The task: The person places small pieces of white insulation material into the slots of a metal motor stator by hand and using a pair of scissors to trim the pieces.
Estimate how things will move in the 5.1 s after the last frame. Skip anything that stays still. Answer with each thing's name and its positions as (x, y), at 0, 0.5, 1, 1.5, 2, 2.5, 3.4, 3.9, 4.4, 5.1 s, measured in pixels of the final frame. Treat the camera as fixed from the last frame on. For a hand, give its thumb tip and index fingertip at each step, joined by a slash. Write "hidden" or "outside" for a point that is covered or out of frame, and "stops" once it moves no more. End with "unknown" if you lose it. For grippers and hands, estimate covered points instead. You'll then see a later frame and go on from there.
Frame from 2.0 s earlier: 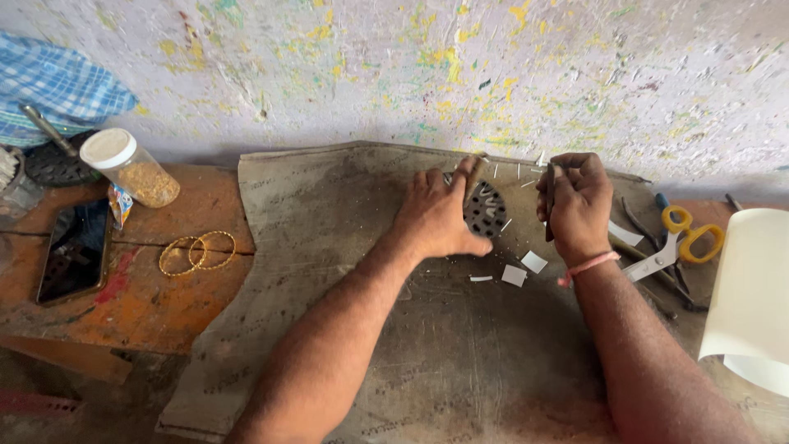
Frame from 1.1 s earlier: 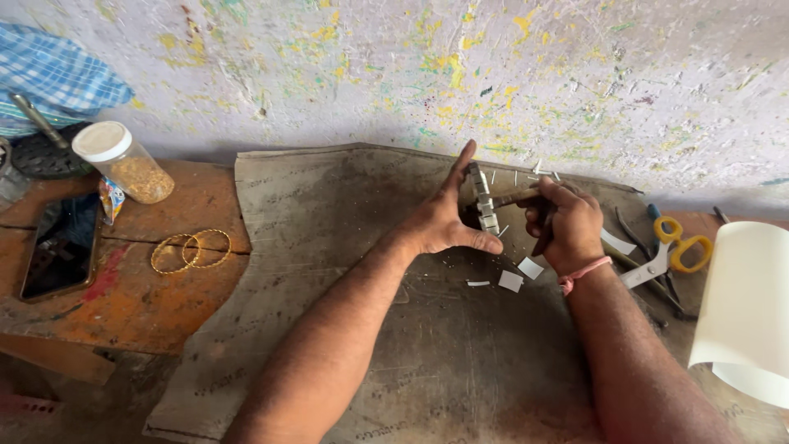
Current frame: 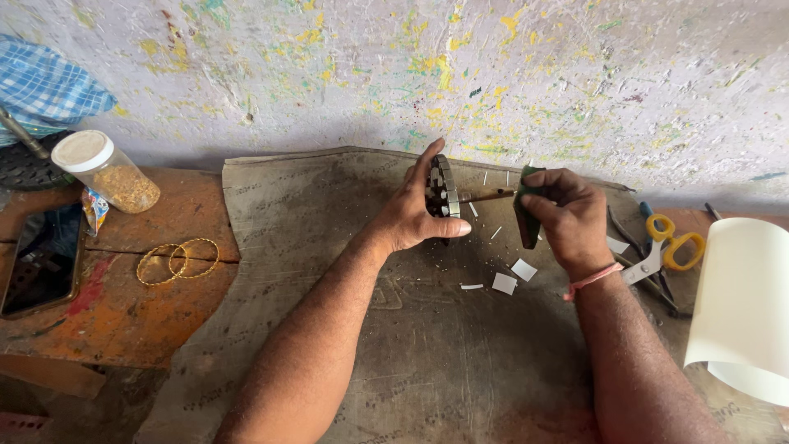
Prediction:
round metal motor stator with shaft: (445, 199) (446, 200) (447, 199) (449, 199) (448, 198) (448, 199) (450, 198) (450, 195) (466, 200) (464, 188)
green sandpaper piece: (529, 207) (510, 203) (488, 198) (480, 199) (484, 200) (481, 203) (484, 203) hidden hidden hidden
left hand: (466, 231)/(437, 142) (467, 236)/(442, 141) (467, 240)/(445, 143) (465, 239)/(446, 143) (465, 238)/(445, 143) (465, 240)/(447, 143) (469, 240)/(448, 143) (465, 236)/(448, 145) (472, 255)/(465, 142) (485, 190)/(436, 154)
right hand: (529, 199)/(530, 186) (500, 220)/(505, 169) (484, 201)/(483, 171) (474, 219)/(476, 178) (480, 224)/(480, 174) (480, 221)/(480, 177) (476, 221)/(485, 184) (475, 212)/(476, 195) (487, 235)/(485, 202) (475, 219)/(480, 202)

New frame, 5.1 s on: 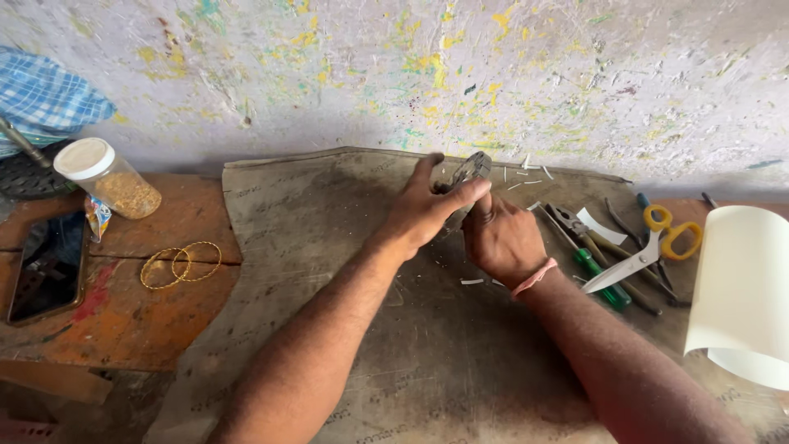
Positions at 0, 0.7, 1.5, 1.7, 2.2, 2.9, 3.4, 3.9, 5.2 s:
round metal motor stator with shaft: (466, 185) (475, 204) (501, 187) (485, 200) (477, 175) (483, 186) (475, 177) (481, 188) (487, 196)
green sandpaper piece: hidden (473, 254) (505, 225) (502, 239) hidden hidden hidden hidden (499, 244)
left hand: (486, 187)/(438, 152) (469, 245)/(471, 141) (446, 234)/(453, 135) (438, 246)/(466, 140) (489, 209)/(441, 137) (479, 222)/(444, 136) (486, 203)/(430, 129) (492, 221)/(447, 132) (479, 235)/(449, 127)
right hand: (477, 216)/(481, 199) (481, 242)/(470, 240) (511, 200)/(500, 231) (504, 216)/(492, 242) (474, 213)/(486, 211) (484, 229)/(489, 231) (477, 224)/(477, 216) (479, 225)/(484, 223) (501, 213)/(475, 228)

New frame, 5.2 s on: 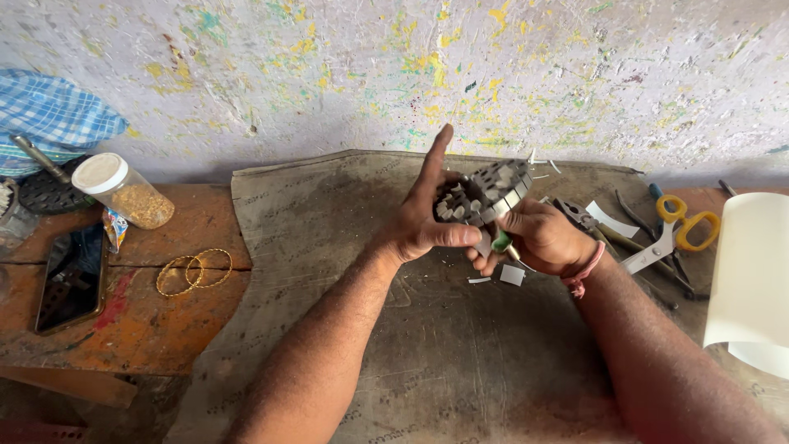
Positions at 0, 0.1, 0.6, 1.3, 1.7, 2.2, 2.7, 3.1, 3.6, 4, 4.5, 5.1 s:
round metal motor stator with shaft: (485, 195) (486, 195) (477, 200) (478, 199) (464, 170) (468, 172) (477, 195) (482, 196) (484, 206) (490, 203) (480, 185) (440, 158)
green sandpaper piece: (501, 243) (495, 243) (495, 243) (482, 241) (500, 197) (502, 199) (494, 217) (489, 230) (482, 245) (491, 243) (497, 225) (504, 204)
left hand: (476, 236)/(443, 127) (474, 237)/(444, 131) (455, 248)/(443, 126) (456, 241)/(452, 135) (462, 197)/(422, 141) (470, 198)/(425, 136) (481, 228)/(440, 136) (480, 232)/(446, 137) (466, 249)/(459, 138) (468, 244)/(458, 145) (481, 222)/(444, 143) (433, 185)/(404, 132)
right hand: (500, 211)/(476, 228) (494, 217)/(475, 232) (487, 236)/(473, 239) (481, 221)/(485, 250) (498, 193)/(499, 170) (495, 200)/(498, 176) (484, 225)/(483, 227) (481, 233)/(473, 222) (488, 232)/(477, 243) (488, 228)/(493, 256) (487, 216)/(492, 195) (510, 191)/(497, 176)

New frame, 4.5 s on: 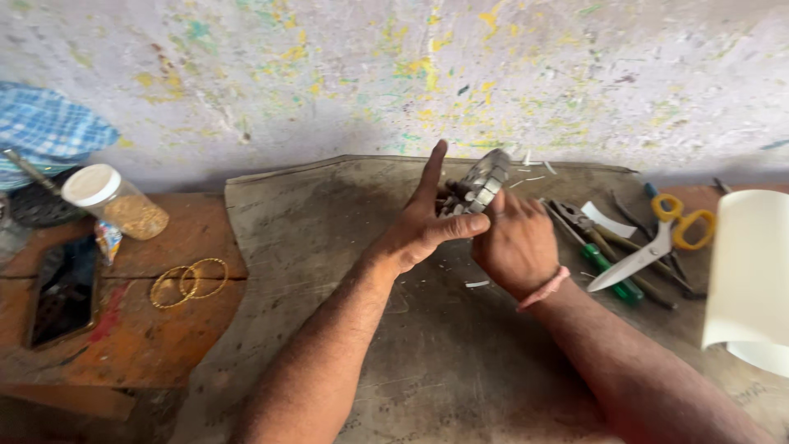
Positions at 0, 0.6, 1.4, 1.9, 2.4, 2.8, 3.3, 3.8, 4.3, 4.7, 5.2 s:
round metal motor stator with shaft: (476, 187) (435, 162) (473, 201) (471, 191) (483, 193) (475, 208) (483, 212) (483, 195) (477, 215) (444, 163) (461, 182)
green sandpaper piece: (494, 227) (500, 206) (490, 237) (485, 241) (481, 245) (477, 249) (489, 247) (486, 252) (484, 257) (499, 199) (489, 232)
left hand: (477, 225)/(439, 146) (428, 189)/(399, 136) (466, 240)/(443, 139) (482, 221)/(443, 142) (493, 219)/(443, 155) (470, 259)/(459, 138) (451, 279)/(476, 165) (491, 241)/(449, 145) (451, 266)/(449, 141) (437, 187)/(397, 138) (453, 221)/(421, 129)
right hand: (484, 218)/(489, 197) (506, 192)/(493, 177) (490, 215)/(483, 239) (472, 228)/(478, 221) (486, 234)/(487, 232) (480, 231)/(466, 227) (494, 230)/(485, 242) (486, 234)/(484, 219) (485, 240)/(471, 232) (508, 186)/(502, 181) (490, 212)/(476, 214)

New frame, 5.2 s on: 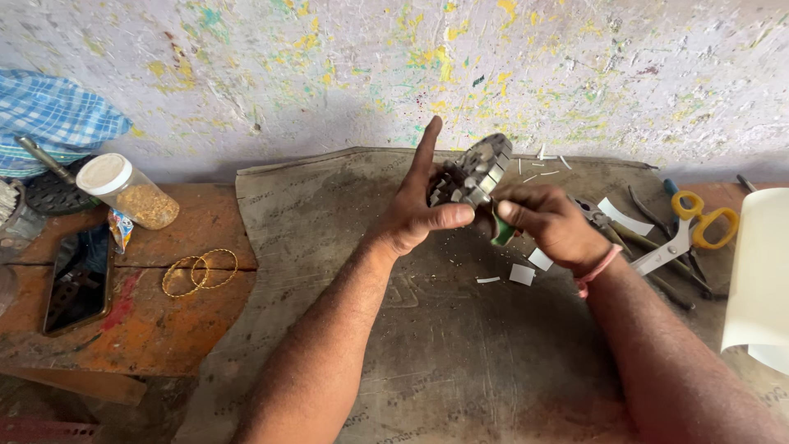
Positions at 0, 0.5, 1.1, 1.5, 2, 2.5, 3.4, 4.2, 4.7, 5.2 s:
round metal motor stator with shaft: (473, 175) (478, 173) (471, 176) (417, 143) (464, 191) (464, 203) (484, 205) (490, 196) (476, 200) (460, 219)
green sandpaper piece: (501, 227) (491, 224) (518, 194) (537, 173) (532, 183) (510, 208) (507, 219) (512, 222) (498, 224) (495, 229)
left hand: (465, 215)/(433, 120) (478, 214)/(438, 120) (472, 208)/(437, 118) (443, 178)/(361, 99) (465, 245)/(482, 143) (472, 223)/(444, 126) (455, 215)/(447, 201) (453, 197)/(461, 184) (452, 183)/(448, 185) (442, 214)/(438, 214)
right hand: (502, 207)/(487, 209) (492, 215)/(493, 205) (483, 214)/(493, 202) (539, 159)/(540, 153) (529, 175)/(538, 164) (502, 204)/(498, 190) (501, 207)/(506, 206) (508, 198)/(512, 197) (498, 204)/(498, 207) (489, 227)/(491, 228)

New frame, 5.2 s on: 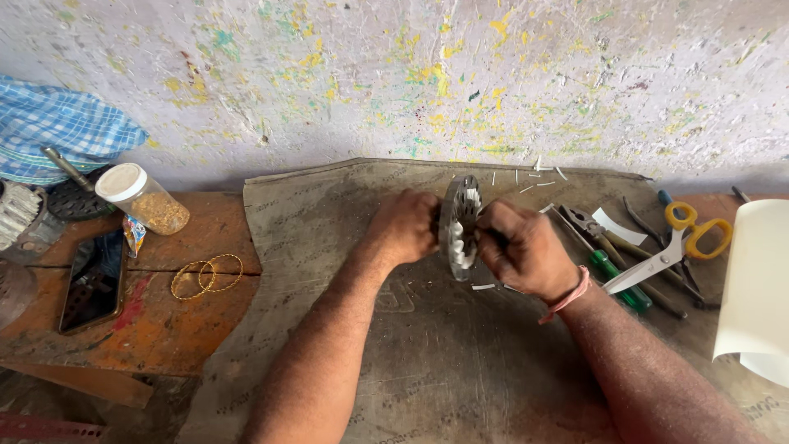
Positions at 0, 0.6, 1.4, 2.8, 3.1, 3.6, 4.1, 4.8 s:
round metal motor stator with shaft: (461, 228) (472, 224) (499, 194) (483, 219) (491, 208) (476, 225) (485, 208) (491, 204)
green sandpaper piece: (493, 238) (506, 231) (525, 231) hidden hidden (478, 260) (483, 247) hidden
left hand: (444, 223)/(441, 223) (451, 221)/(447, 216) (443, 197)/(430, 141) (466, 254)/(465, 160) (491, 237)/(473, 156) (447, 258)/(477, 163) (453, 245)/(469, 154) (493, 248)/(468, 157)
right hand: (488, 236)/(490, 237) (497, 232)/(496, 233) (527, 202)/(528, 203) (487, 252)/(475, 235) (492, 244)/(488, 233) (485, 259)/(474, 256) (487, 232)/(484, 250) (497, 251)/(482, 216)

